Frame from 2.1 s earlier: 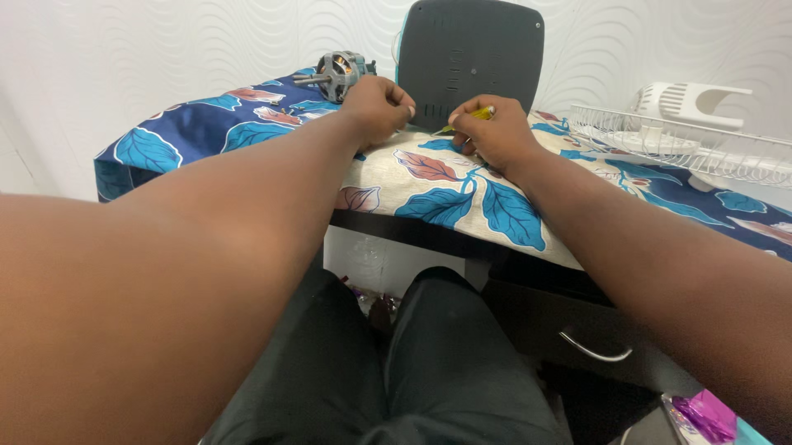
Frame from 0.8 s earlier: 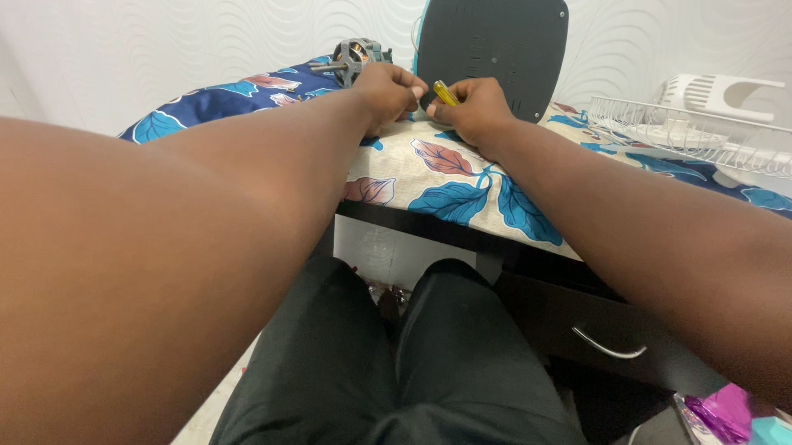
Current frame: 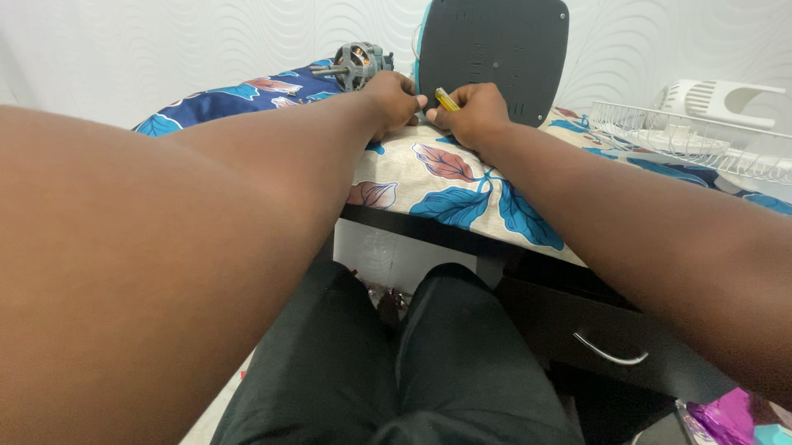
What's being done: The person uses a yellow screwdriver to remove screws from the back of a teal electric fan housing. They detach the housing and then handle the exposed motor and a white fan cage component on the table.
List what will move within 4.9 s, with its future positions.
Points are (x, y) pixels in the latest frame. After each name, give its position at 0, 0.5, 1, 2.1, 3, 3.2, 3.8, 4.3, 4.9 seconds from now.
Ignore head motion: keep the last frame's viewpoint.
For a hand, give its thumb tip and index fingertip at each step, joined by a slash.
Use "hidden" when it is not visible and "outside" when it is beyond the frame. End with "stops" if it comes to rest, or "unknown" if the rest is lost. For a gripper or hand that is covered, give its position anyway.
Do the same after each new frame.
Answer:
yellow screwdriver: (448, 101) (446, 101) (447, 102) (449, 103) (449, 104) (449, 105) (498, 93) (478, 110) (474, 108)
right hand: (430, 118)/(444, 115) (430, 112)/(443, 108) (431, 119)/(448, 110) (431, 118)/(456, 115) (433, 121)/(449, 120) (434, 123)/(453, 122) (483, 89)/(492, 97) (464, 117)/(472, 108) (456, 112)/(472, 103)

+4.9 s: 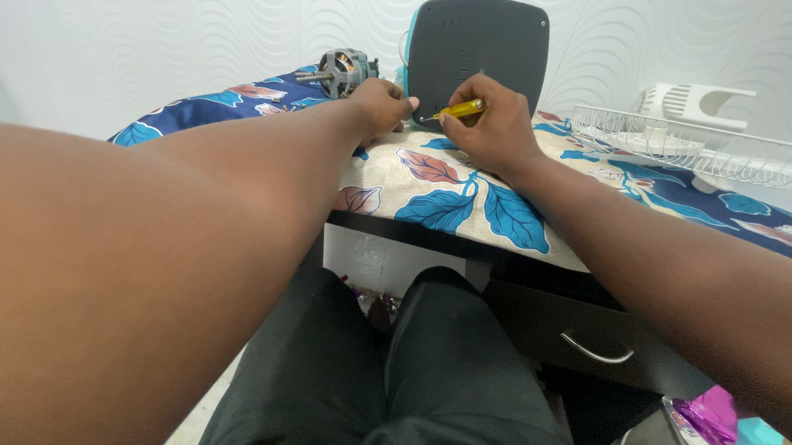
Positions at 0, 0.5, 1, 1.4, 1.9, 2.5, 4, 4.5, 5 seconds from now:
yellow screwdriver: (458, 111) (456, 114) (457, 117) (456, 114) (456, 112) (454, 111) (449, 117) (446, 123) (448, 125)
left hand: (417, 102)/(408, 107) (418, 102)/(408, 107) (417, 104)/(408, 111) (416, 104)/(406, 111) (415, 105)/(406, 112) (416, 104)/(406, 114) (417, 100)/(402, 107) (412, 102)/(398, 124) (411, 102)/(398, 122)
right hand: (440, 115)/(456, 106) (441, 118)/(457, 110) (449, 107)/(472, 118) (439, 107)/(465, 114) (441, 104)/(468, 117) (443, 108)/(471, 129) (436, 125)/(448, 111) (432, 126)/(449, 122) (434, 126)/(454, 129)

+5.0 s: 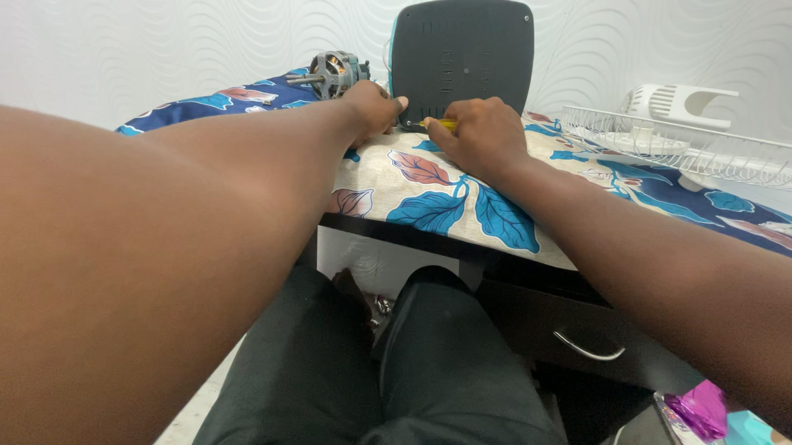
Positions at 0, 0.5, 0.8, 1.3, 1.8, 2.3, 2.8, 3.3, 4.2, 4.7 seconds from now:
yellow screwdriver: (442, 125) (450, 117) (449, 119) (446, 117) (444, 119) (446, 121) (455, 113) (453, 114) (446, 118) (445, 118)
left hand: (405, 102)/(393, 123) (401, 87)/(397, 98) (407, 91)/(400, 106) (409, 99)/(400, 106) (408, 102)/(398, 114) (408, 103)/(397, 123) (405, 90)/(397, 109) (406, 102)/(394, 113) (410, 105)/(397, 100) (408, 105)/(398, 112)
right hand: (428, 126)/(448, 129) (437, 114)/(457, 115) (435, 119)/(456, 120) (436, 126)/(450, 108) (431, 122)/(444, 117) (429, 120)/(453, 122) (442, 108)/(455, 117) (436, 111)/(453, 113) (433, 123)/(441, 113) (433, 123)/(441, 113)

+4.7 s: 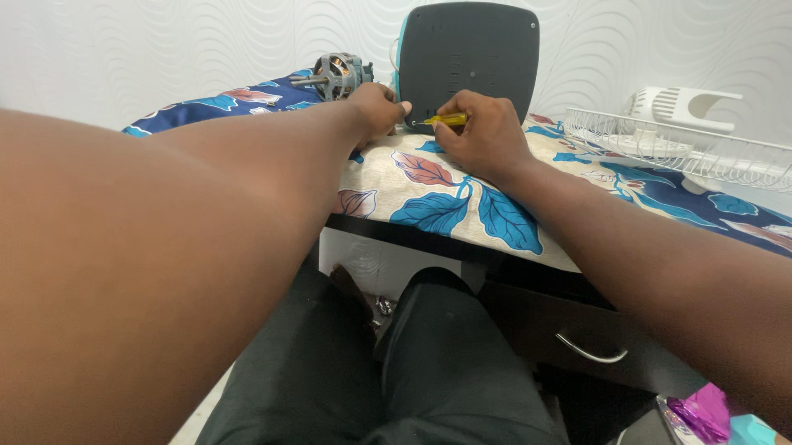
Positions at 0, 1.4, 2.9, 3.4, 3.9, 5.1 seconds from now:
left hand: (410, 107)/(400, 114) (410, 107)/(397, 120) (335, 110)/(315, 96) (315, 106)/(294, 96) (318, 98)/(300, 85) (429, 39)/(405, 42)

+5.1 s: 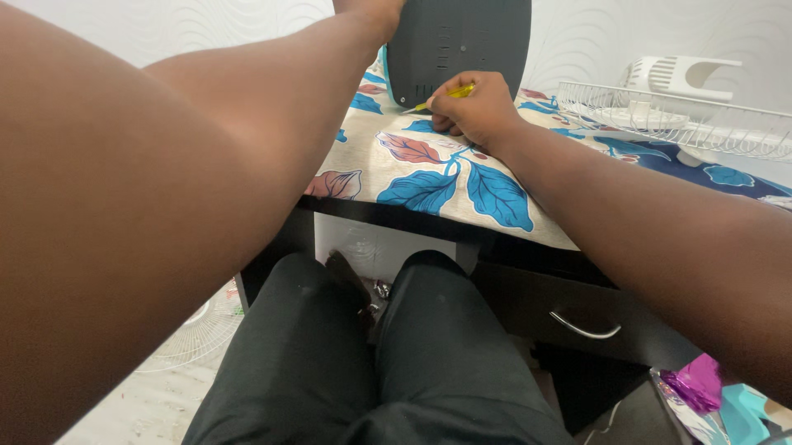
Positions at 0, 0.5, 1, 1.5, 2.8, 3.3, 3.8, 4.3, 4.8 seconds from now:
yellow screwdriver: (445, 96) (445, 97) (446, 99) (449, 96) (479, 74) outside outside stops
left hand: (415, 13)/(391, 17) (419, 11)/(387, 13) (421, 10)/(384, 11) (407, 55)/(378, 38) (410, 72)/(395, 71) stops
right hand: (432, 102)/(434, 100) (432, 103)/(436, 102) (432, 104)/(435, 102) (436, 100)/(439, 100) (475, 63)/(474, 67) outside outside stops

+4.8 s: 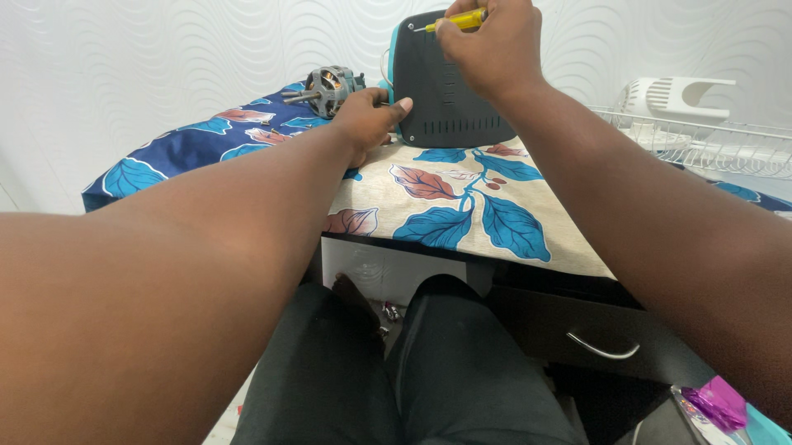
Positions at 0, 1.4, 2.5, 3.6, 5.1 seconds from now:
yellow screwdriver: (454, 22) (449, 14) (457, 74) (454, 18) (439, 14)
right hand: (440, 23)/(453, 17) (437, 17)/(456, 5) (461, 68)/(475, 84) (461, 24)/(472, 10) (452, 7)/(468, 17)

